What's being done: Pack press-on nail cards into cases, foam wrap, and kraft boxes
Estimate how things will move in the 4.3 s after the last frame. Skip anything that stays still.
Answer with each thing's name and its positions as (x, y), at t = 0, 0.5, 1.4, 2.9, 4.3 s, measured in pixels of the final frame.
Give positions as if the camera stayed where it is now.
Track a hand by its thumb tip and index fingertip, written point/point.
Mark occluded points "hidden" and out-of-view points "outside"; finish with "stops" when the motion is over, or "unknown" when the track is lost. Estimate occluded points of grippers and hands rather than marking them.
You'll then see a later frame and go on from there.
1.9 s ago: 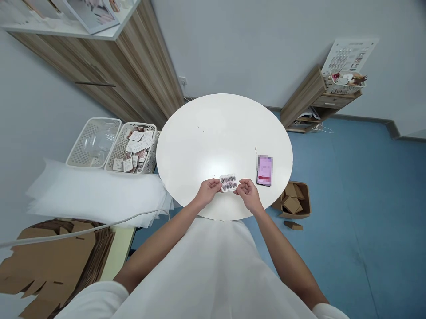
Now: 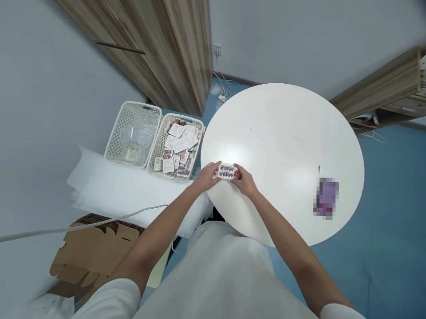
white card of dark press-on nails: (226, 171) (217, 159) stops
left hand: (220, 179)/(223, 163) (213, 165)/(213, 152) (211, 167)/(211, 155) (174, 208)/(167, 198) (120, 156)/(125, 150)
right hand: (232, 181)/(233, 165) (223, 167)/(222, 153) (223, 170)/(226, 157) (203, 199)/(199, 189) (129, 152)/(130, 136)

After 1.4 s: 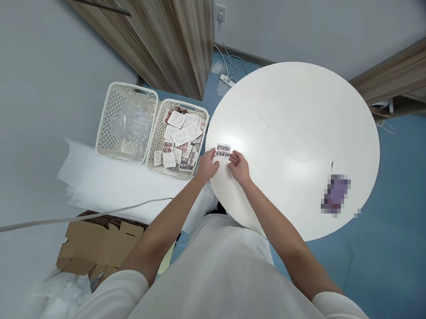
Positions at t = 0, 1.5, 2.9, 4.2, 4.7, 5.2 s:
clear hinged plastic case: hidden hidden (124, 145) (318, 220) (317, 222) (312, 234)
left hand: (217, 162)/(216, 149) (180, 210)/(171, 199) (114, 151)/(119, 144) (316, 228)/(303, 201) (316, 239)/(314, 203) (304, 247)/(315, 216)
right hand: (230, 166)/(233, 151) (211, 201)/(206, 190) (124, 147)/(123, 127) (329, 230)/(326, 224) (318, 237)/(322, 225) (315, 249)/(318, 236)

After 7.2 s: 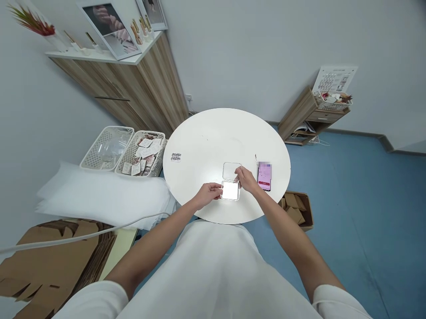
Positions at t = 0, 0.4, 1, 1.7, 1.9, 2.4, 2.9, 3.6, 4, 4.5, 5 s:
white card of dark press-on nails: (176, 157) (176, 157) (176, 157) (176, 157) (176, 157) (176, 157) (176, 157) (177, 159) (176, 158) (184, 162) (217, 186)
left hand: (223, 190)/(224, 189) (221, 190)/(220, 187) (218, 189)/(220, 183) (219, 192)/(221, 189) (219, 192)/(222, 190) (199, 186)/(199, 179) (168, 163)/(169, 157) (173, 163)/(174, 156) (171, 161)/(174, 155) (178, 169)/(181, 157) (212, 193)/(215, 179)
right hand: (237, 169)/(236, 175) (239, 179)/(239, 173) (234, 190)/(231, 185) (234, 195)/(232, 189) (235, 195)/(230, 189) (227, 185)/(228, 175) (187, 167)/(188, 158) (179, 163)/(183, 155) (181, 163)/(181, 155) (186, 168)/(190, 155) (221, 194)/(223, 180)

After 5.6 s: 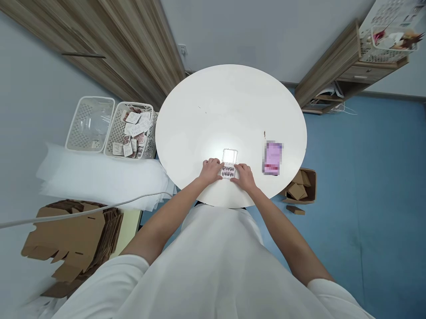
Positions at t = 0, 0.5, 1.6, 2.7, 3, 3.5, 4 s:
white card of dark press-on nails: (228, 171) (228, 171) (228, 175) (228, 180) (229, 179) (232, 177) (239, 176)
clear hinged plastic case: (229, 164) (229, 164) (229, 169) (228, 171) (229, 176) (232, 176) (238, 176)
left hand: (222, 178)/(225, 166) (221, 178)/(225, 165) (222, 174)/(221, 172) (221, 180)/(224, 175) (222, 178)/(224, 173) (226, 176)/(228, 171) (232, 180)/(231, 170)
right hand: (231, 179)/(234, 166) (232, 179)/(234, 166) (236, 184)/(236, 171) (239, 166)/(238, 161) (240, 172)/(240, 168) (242, 175)/(242, 172) (245, 180)/(247, 176)

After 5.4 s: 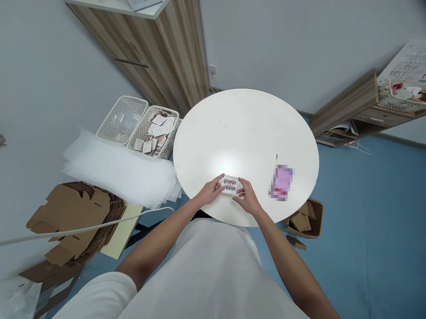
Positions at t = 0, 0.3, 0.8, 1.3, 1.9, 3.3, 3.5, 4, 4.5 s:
white card of dark press-on nails: (230, 185) (211, 176) (186, 148) (185, 142) stops
clear hinged plastic case: (230, 185) (211, 176) (186, 148) (185, 142) stops
white foam wrap sheet: (120, 170) (120, 170) (120, 170) (120, 170) (120, 170) (120, 170) (120, 170) (107, 170) (99, 175)
left hand: (224, 188)/(225, 175) (205, 181)/(205, 166) (183, 155)/(184, 147) (180, 148)/(182, 142) (181, 152)/(178, 143) (140, 192)/(135, 184) (137, 193)/(136, 186) (136, 191)/(123, 179) (105, 191)/(103, 183)
right hand: (234, 198)/(237, 179) (214, 187)/(217, 172) (190, 157)/(190, 147) (189, 151)/(188, 141) (186, 155)/(190, 142) (146, 183)/(143, 172) (147, 183)/(142, 174) (121, 178)/(125, 180) (101, 181)/(112, 174)

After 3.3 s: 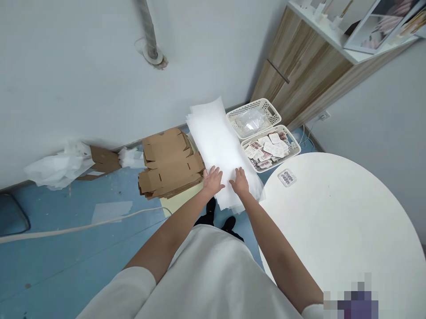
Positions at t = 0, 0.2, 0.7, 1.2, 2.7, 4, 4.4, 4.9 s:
white foam wrap sheet: (220, 149) (220, 149) (219, 149) (219, 153) (315, 234) (315, 245) (317, 248) (317, 248)
left hand: (224, 186)/(224, 176) (220, 182)/(223, 176) (230, 187)/(227, 168) (218, 173)/(219, 164) (298, 232)/(294, 210) (287, 256)/(302, 240) (287, 249)/(302, 234) (280, 182)/(281, 169)
right hand: (231, 181)/(235, 170) (230, 180)/(232, 170) (228, 168)/(228, 171) (233, 171)/(234, 166) (328, 295)/(321, 285) (301, 281)/(305, 269) (301, 277)/(305, 269) (291, 202)/(296, 193)

